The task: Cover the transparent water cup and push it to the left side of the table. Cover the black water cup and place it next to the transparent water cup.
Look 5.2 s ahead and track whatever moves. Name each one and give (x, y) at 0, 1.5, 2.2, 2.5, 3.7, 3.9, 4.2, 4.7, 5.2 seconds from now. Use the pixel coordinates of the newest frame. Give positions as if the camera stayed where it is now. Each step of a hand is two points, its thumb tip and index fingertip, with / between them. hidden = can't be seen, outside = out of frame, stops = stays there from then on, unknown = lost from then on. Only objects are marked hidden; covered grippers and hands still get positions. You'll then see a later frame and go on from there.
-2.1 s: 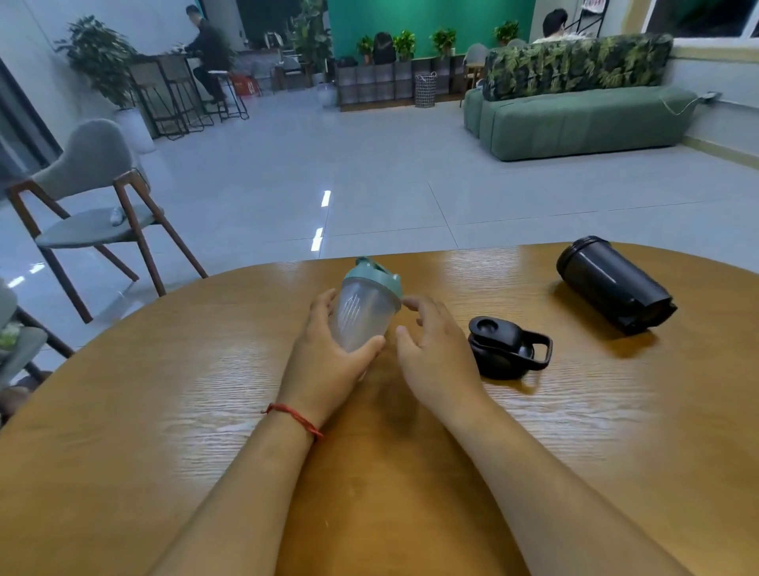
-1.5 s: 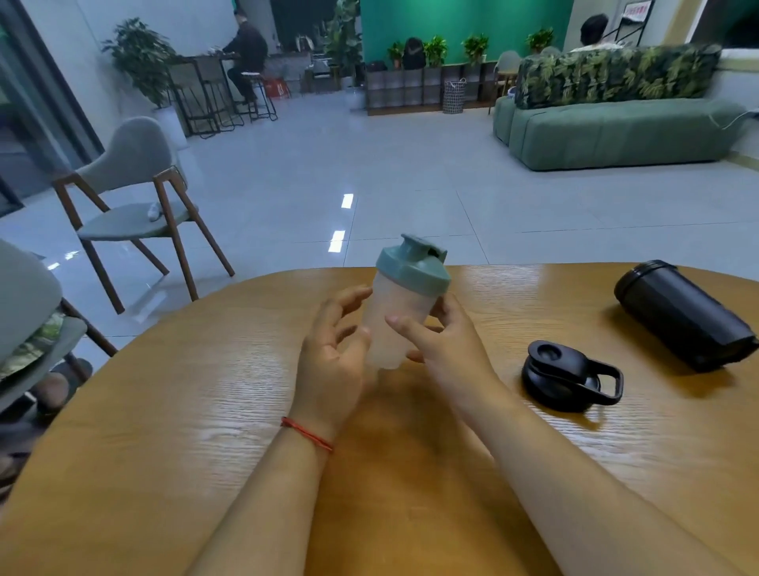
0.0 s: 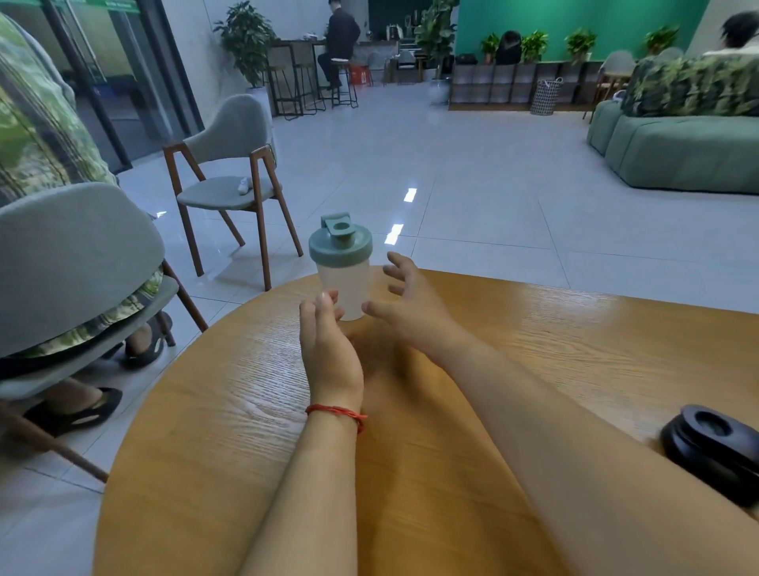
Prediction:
black lid with loop handle: (715, 453) (665, 430) (621, 405) (607, 380) (586, 381) (586, 379) (594, 379) (565, 365) (598, 380)
black sport bottle cup: outside outside outside outside outside outside outside (727, 417) outside
left hand: (318, 299)/(337, 290) (733, 481)/(717, 409) (702, 460)/(645, 379) (701, 424)/(618, 373) (664, 397)/(650, 378) (667, 405)/(649, 376) (678, 423)/(662, 373) (664, 395)/(641, 373) (702, 426)/(672, 383)
right hand: (362, 304)/(389, 248) outside outside outside outside outside outside outside outside

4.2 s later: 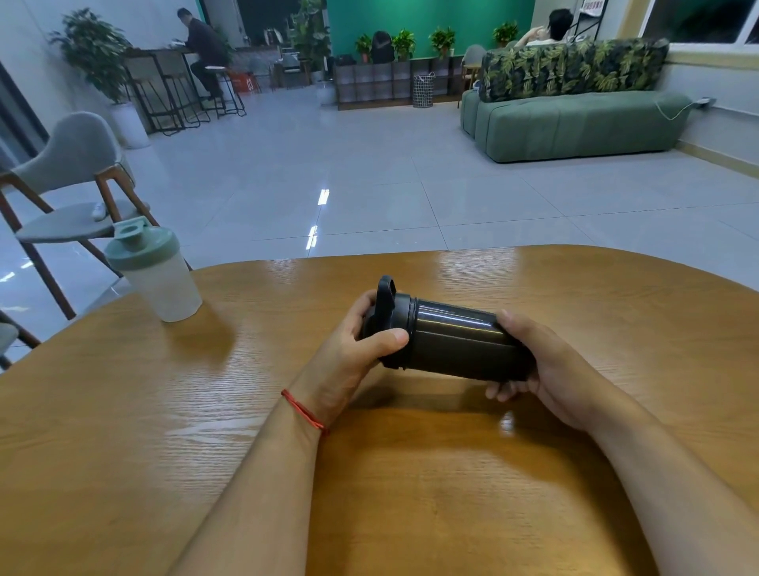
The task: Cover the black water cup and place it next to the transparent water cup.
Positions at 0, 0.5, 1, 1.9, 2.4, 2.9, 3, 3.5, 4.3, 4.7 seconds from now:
black lid with loop handle: (383, 321) (361, 315) (383, 321) (386, 320) (366, 326) (380, 325) (370, 328) (374, 329) (362, 295) (371, 249)
black sport bottle cup: (465, 340) (438, 322) (467, 346) (466, 351) (440, 329) (453, 337) (441, 329) (454, 333) (438, 337) (386, 329)
left hand: (398, 334)/(400, 301) (386, 315)/(390, 305) (403, 331)/(405, 306) (400, 316)/(408, 313) (386, 298)/(404, 310) (393, 301)/(410, 313) (387, 297)/(405, 311) (388, 299)/(410, 312) (376, 301)/(373, 281) (359, 295)/(374, 281)
right hand: (500, 325)/(470, 329) (484, 359)/(488, 283) (508, 304)/(477, 349) (514, 308)/(493, 353) (482, 342)/(481, 293) (502, 309)/(483, 297) (471, 351)/(475, 291) (481, 334)/(481, 321) (468, 352)/(456, 339) (379, 371)/(391, 319)

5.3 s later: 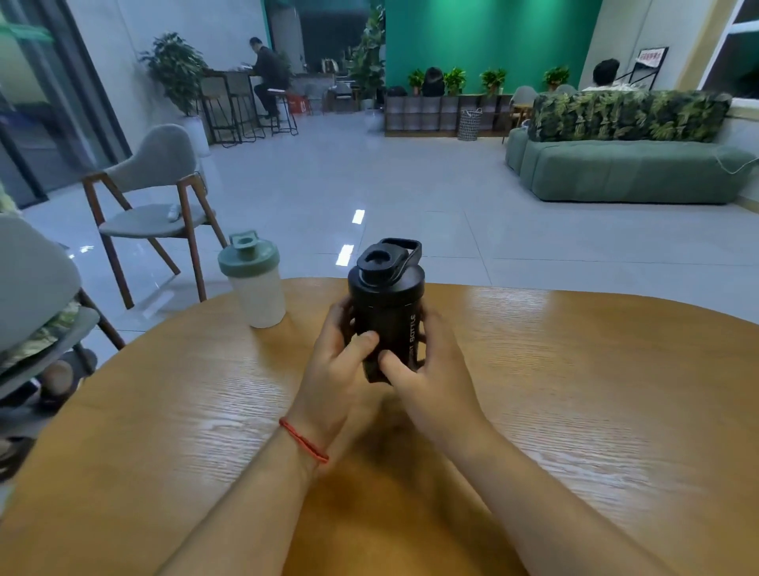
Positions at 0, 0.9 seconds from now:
black lid with loop handle: (385, 271) (306, 247)
black sport bottle cup: (388, 331) (310, 290)
left hand: (371, 335)/(368, 296) (258, 299)/(297, 295)
right hand: (374, 349)/(398, 292) (302, 299)/(317, 267)

